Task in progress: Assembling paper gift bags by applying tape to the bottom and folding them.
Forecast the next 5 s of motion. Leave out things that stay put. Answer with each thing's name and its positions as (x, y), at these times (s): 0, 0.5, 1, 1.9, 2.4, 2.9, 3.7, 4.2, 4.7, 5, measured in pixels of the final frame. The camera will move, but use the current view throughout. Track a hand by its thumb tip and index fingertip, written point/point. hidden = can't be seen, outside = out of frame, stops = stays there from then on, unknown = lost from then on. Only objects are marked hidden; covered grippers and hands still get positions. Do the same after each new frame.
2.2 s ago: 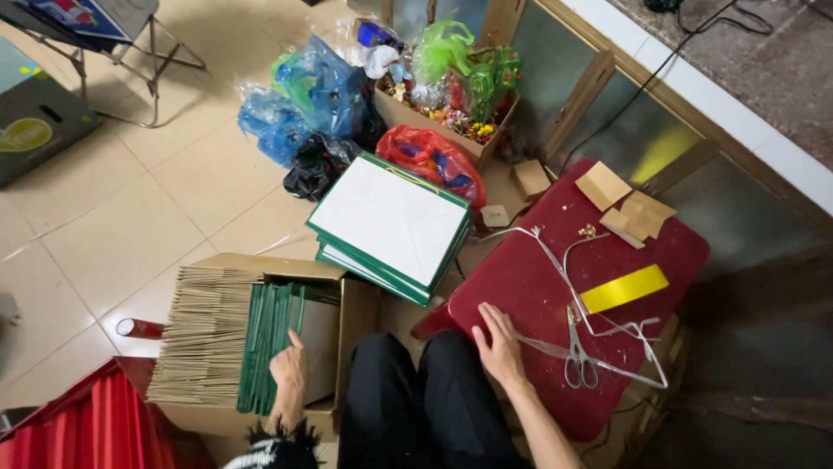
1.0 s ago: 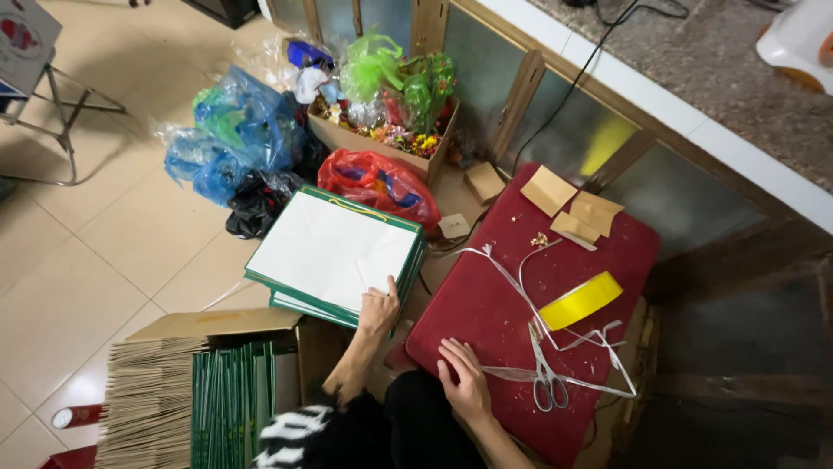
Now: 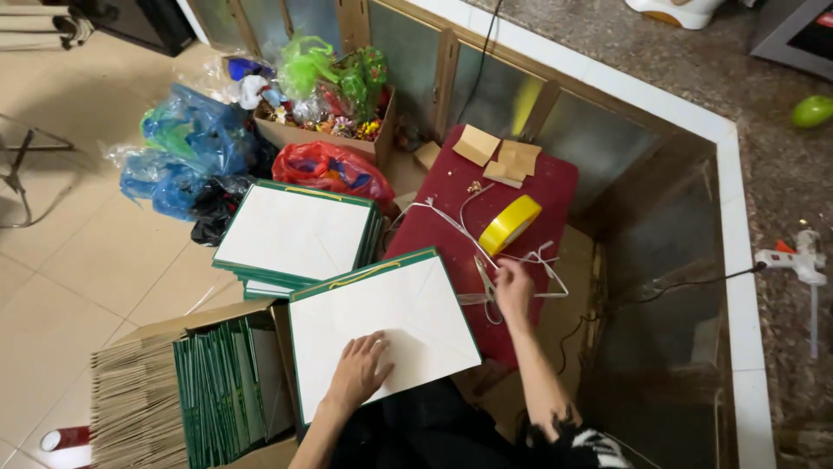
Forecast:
metal scissors: (489, 292) (489, 285) (487, 285) (531, 259) (535, 249) (519, 306) (492, 289) (484, 294) stops
yellow tape roll: (510, 224) (510, 224) (510, 224) (513, 225) (519, 206) (509, 218) stops
clear tape strip: hidden hidden hidden hidden (456, 266) (441, 272) (410, 281) (362, 324) (355, 318) (367, 327)
left hand: (392, 362)/(387, 344) (437, 342)/(435, 321) (445, 269)/(442, 246) (477, 267)/(471, 268) (405, 311)/(404, 308) (408, 292)/(398, 280) (375, 298)/(381, 287) (339, 294)/(357, 297) (322, 308)/(317, 296) (322, 331)/(314, 324)
right hand: (499, 272)/(498, 260) (493, 306)/(496, 278) (487, 309)/(487, 278) (531, 268)/(529, 252) (538, 259)/(533, 252) (517, 309)/(506, 307) (487, 302)/(493, 290) (422, 316)/(427, 283) (398, 322)/(388, 313) (418, 325)/(414, 311)

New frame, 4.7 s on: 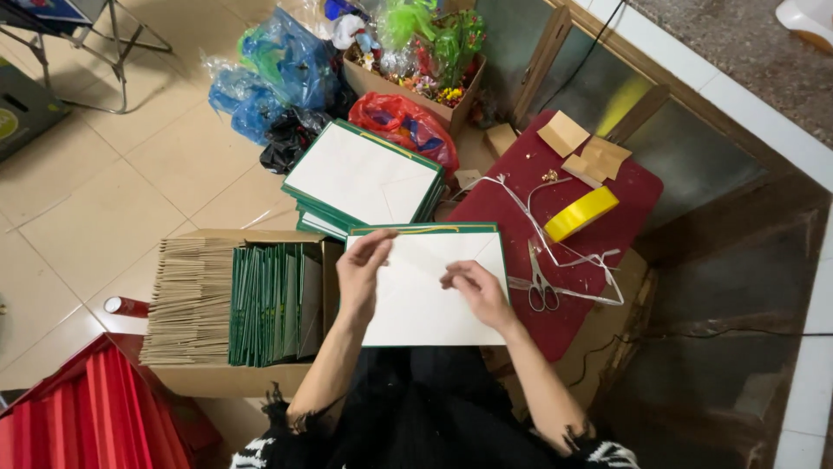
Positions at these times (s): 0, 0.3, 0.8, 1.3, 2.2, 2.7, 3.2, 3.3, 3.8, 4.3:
white and green paper bag: (424, 284) (424, 284) (423, 282) (419, 282) (418, 276) (384, 266) (270, 283) (281, 282) (284, 295) (307, 299)
clear tape strip: (416, 262) (421, 274) (419, 283) (415, 282) (424, 281) (383, 270) hidden hidden hidden hidden
left hand: (392, 243)/(390, 230) (380, 267)/(372, 259) (377, 281)/(358, 263) (369, 285)/(358, 260) (402, 279)/(399, 254) (321, 267)/(306, 251) (246, 300)/(240, 264) (254, 306)/(248, 269) (287, 299)/(276, 273) (338, 253)/(337, 234)
right hand: (453, 277)/(446, 266) (470, 285)/(467, 271) (461, 286)/(470, 269) (465, 282)/(476, 261) (445, 273)/(447, 251) (471, 266)/(463, 242) (409, 250)/(402, 224) (414, 248)/(408, 223) (431, 253)/(437, 228) (436, 243)/(440, 226)

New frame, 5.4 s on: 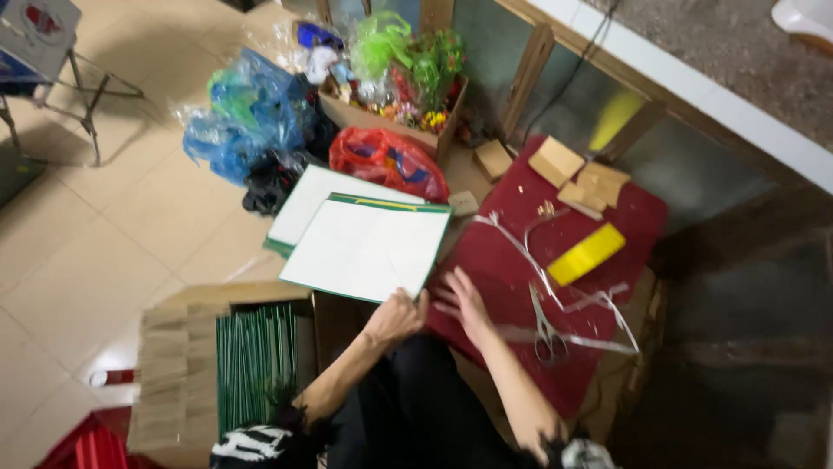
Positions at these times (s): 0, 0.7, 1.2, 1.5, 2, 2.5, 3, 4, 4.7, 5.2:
white and green paper bag: (368, 249) (439, 358) (438, 339) stops
metal scissors: (544, 330) (547, 327) (549, 316) (557, 319) (569, 331) (600, 288) (614, 265) (562, 307) (540, 302) (540, 316)
yellow tape roll: (586, 254) (586, 254) (586, 254) (586, 254) (583, 244) (586, 243) (609, 224) (599, 246) stops
clear tape strip: hidden hidden hidden hidden hidden hidden (530, 289) (498, 299) (422, 339) (426, 347)
left hand: (411, 306)/(422, 290) (456, 364)/(453, 342) (475, 336)/(474, 314) (510, 299)/(507, 275) (548, 277)/(545, 275) (548, 263)/(544, 275) (469, 320)/(465, 336) (460, 306)/(452, 319) (395, 317)/(406, 312) (415, 355)/(402, 308)
right hand: (451, 278)/(459, 270) (539, 321)/(541, 317) (549, 339)/(557, 306) (560, 348)/(561, 321) (569, 356)/(567, 325) (595, 300)/(601, 282) (617, 275)/(619, 265) (563, 303)/(555, 318) (533, 315)/(531, 302) (444, 344)/(443, 322)

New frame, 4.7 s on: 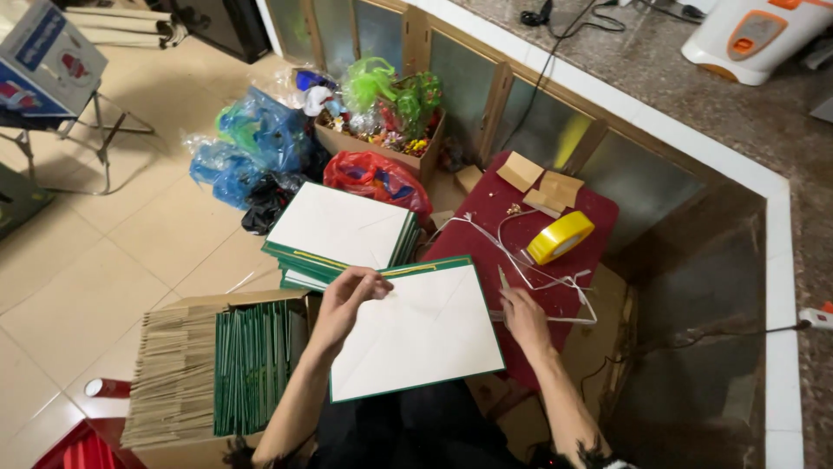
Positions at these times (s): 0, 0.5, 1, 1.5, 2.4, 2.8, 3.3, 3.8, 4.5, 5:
white and green paper bag: (414, 328) (414, 328) (414, 328) (403, 328) (403, 322) (404, 322) (322, 299) (270, 348) (284, 355) (296, 344)
clear tape strip: (396, 296) (398, 296) (405, 322) (398, 329) (404, 327) (406, 330) (328, 305) hidden hidden hidden
left hand: (373, 275)/(382, 274) (388, 299)/(378, 267) (347, 324)/(341, 321) (350, 338)/(331, 323) (356, 336)/(323, 334) (379, 323)/(375, 297) (274, 321)/(263, 317) (249, 376)/(244, 347) (276, 359)/(264, 328) (362, 282)/(352, 259)
right hand: (501, 303)/(500, 292) (418, 312)/(417, 294) (463, 325)/(463, 312) (450, 325)/(456, 308) (460, 314)/(473, 294) (428, 325)/(424, 304) (421, 305)/(423, 283) (417, 312)/(420, 287) (425, 310)/(426, 289) (430, 305)/(429, 291)

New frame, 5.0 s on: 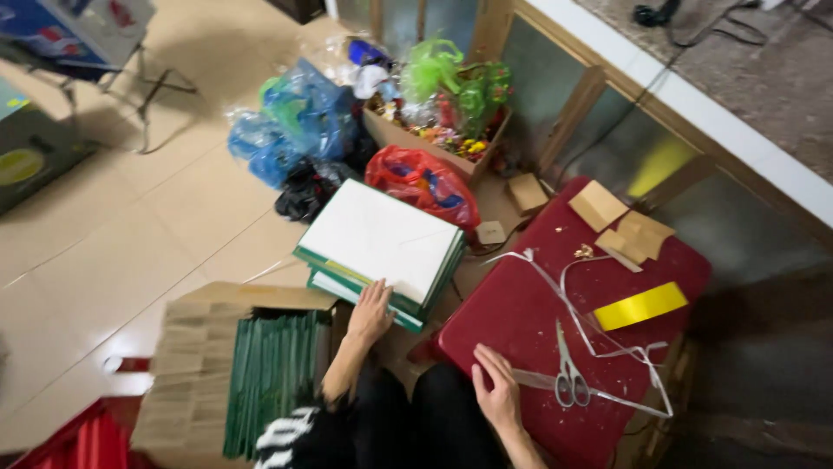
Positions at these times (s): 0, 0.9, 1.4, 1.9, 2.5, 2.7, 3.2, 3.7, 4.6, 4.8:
white and green paper bag: (379, 245) (414, 251) (436, 435) (426, 422) (428, 413) stops
metal scissors: (569, 373) (569, 373) (569, 373) (569, 373) (569, 373) (569, 373) (561, 366) (609, 408) (632, 348) (637, 389)
yellow tape roll: (640, 306) (640, 306) (640, 306) (640, 306) (622, 327) (608, 332) (612, 322) (611, 327) (634, 301) (607, 317)
left hand: (395, 311)/(388, 284) (385, 288)/(396, 271) (328, 407)/(351, 391) (416, 387)/(411, 364) (572, 344)/(551, 344) (558, 343)/(555, 347) (574, 329)/(567, 337) (570, 328)/(563, 332) (459, 366)/(451, 368) (460, 364)/(454, 365)
right hand: (473, 369)/(474, 352) (506, 337)/(497, 335) (535, 391)/(524, 370) (576, 331)/(592, 330) (582, 350)/(575, 356) (574, 357)/(564, 366) (558, 386)/(578, 368) (603, 433)/(609, 411) (621, 346)/(631, 340) (627, 394)/(622, 390)

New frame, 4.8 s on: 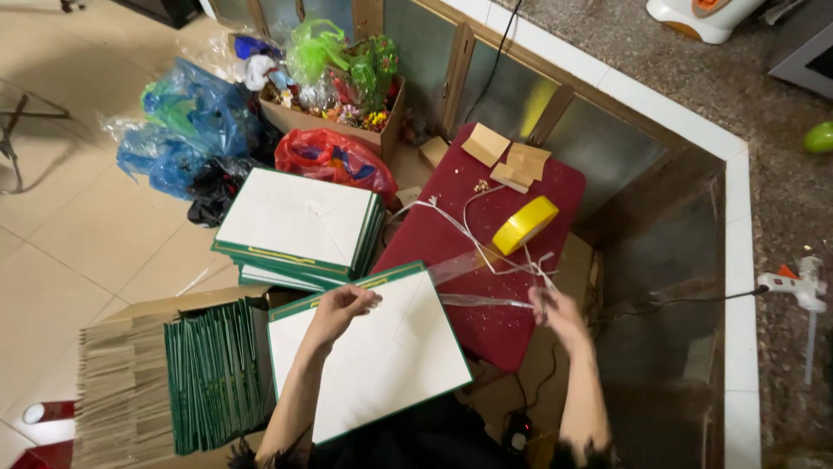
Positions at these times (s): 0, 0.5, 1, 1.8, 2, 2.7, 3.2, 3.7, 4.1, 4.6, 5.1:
white and green paper bag: (368, 354) (368, 354) (368, 354) (368, 354) (368, 354) (364, 352) (359, 355) (363, 356) (363, 351) (172, 319) (228, 365)
metal scissors: (541, 289) (477, 302) (480, 307) (468, 314) stops
clear tape strip: (439, 272) (426, 286) (367, 313) (360, 338) (357, 347) (361, 357) (358, 359) (364, 361) (365, 358) (182, 325) hidden
left hand: (375, 294)/(373, 298) (384, 303)/(382, 303) (355, 300)/(355, 289) (254, 331)/(299, 323) (306, 362)/(291, 346) (306, 371)/(289, 362) (332, 376)/(334, 353) (355, 367)/(335, 340) (305, 346)/(260, 344) (135, 361)/(115, 348) (208, 396)/(193, 369)
right hand: (532, 294)/(531, 293) (477, 296)/(466, 314) (486, 311)/(483, 300) (404, 339)/(393, 333) (414, 347)/(406, 329) (414, 342)/(417, 323) (382, 348)/(374, 335) (380, 380)/(376, 341) (421, 333)/(429, 305) (382, 312)/(384, 285) (393, 320)/(395, 294)

